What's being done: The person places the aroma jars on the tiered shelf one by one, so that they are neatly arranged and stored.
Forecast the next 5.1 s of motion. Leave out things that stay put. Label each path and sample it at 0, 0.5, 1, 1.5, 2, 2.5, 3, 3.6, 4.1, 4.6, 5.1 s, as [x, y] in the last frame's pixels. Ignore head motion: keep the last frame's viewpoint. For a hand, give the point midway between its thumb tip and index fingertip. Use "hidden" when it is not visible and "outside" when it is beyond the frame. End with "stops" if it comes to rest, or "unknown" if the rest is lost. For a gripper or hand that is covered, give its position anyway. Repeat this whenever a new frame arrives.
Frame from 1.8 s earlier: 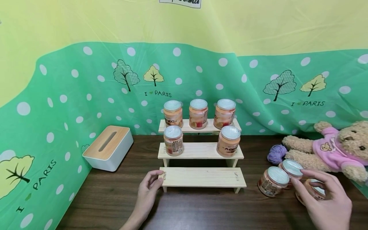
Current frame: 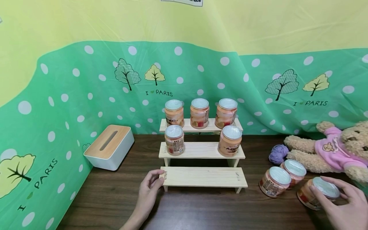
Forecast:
orange aroma jar with silver lid: [318, 194] [318, 193] [318, 194] [323, 192] [329, 191] [326, 187] [312, 180] [292, 176] [277, 173] [260, 174] [241, 174]
right hand: [331, 184] [327, 185] [330, 181] [339, 180] [345, 177] [341, 174] [322, 168] [300, 166] [283, 166] [266, 169] [245, 172]

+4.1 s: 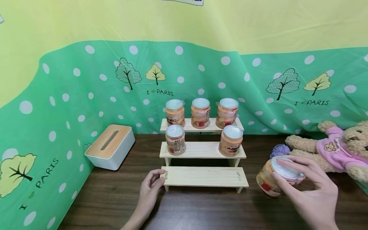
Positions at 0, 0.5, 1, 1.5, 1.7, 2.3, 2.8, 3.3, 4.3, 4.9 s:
orange aroma jar with silver lid: [279, 175] [262, 175] [242, 175] [224, 176] [216, 176] [200, 176] [189, 174] [183, 172] [178, 170] [178, 168]
right hand: [284, 166] [267, 169] [246, 172] [225, 174] [217, 175] [199, 176] [188, 174] [182, 172] [180, 169] [181, 167]

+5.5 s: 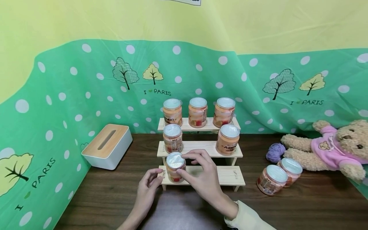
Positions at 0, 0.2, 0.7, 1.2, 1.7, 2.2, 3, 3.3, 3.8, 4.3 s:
right hand: [184, 165] [188, 165] [201, 167] [220, 168] [240, 171] [260, 172] [293, 166] [299, 164] [304, 164] [303, 166]

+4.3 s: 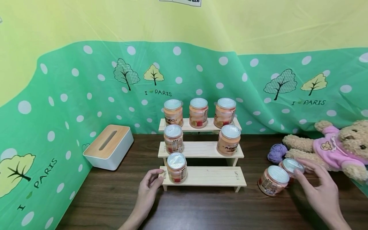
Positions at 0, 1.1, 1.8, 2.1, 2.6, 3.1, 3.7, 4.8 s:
orange aroma jar with silver lid: [291, 171] [291, 171] [291, 171] [295, 172] [306, 171] [316, 172] [298, 175] [246, 175]
right hand: [305, 166] [302, 170] [303, 171] [307, 170] [321, 167] [334, 167] [315, 170] [257, 171]

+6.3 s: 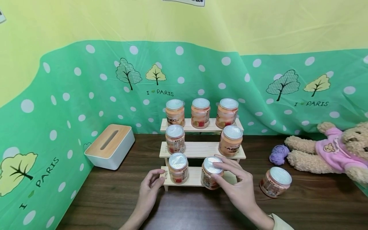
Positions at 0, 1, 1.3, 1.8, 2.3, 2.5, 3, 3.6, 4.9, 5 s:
right hand: [220, 171] [213, 169] [212, 168] [219, 170] [243, 174] [253, 175] [274, 175] [284, 174] [285, 176] [286, 176]

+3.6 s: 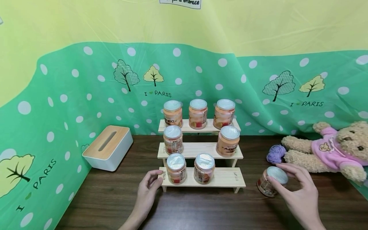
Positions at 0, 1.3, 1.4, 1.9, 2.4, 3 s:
orange aroma jar with silver lid: [272, 181] [272, 181] [273, 181] [269, 176] [259, 177] [241, 175]
right hand: [280, 173] [281, 176] [282, 175] [279, 173] [269, 173] [249, 170]

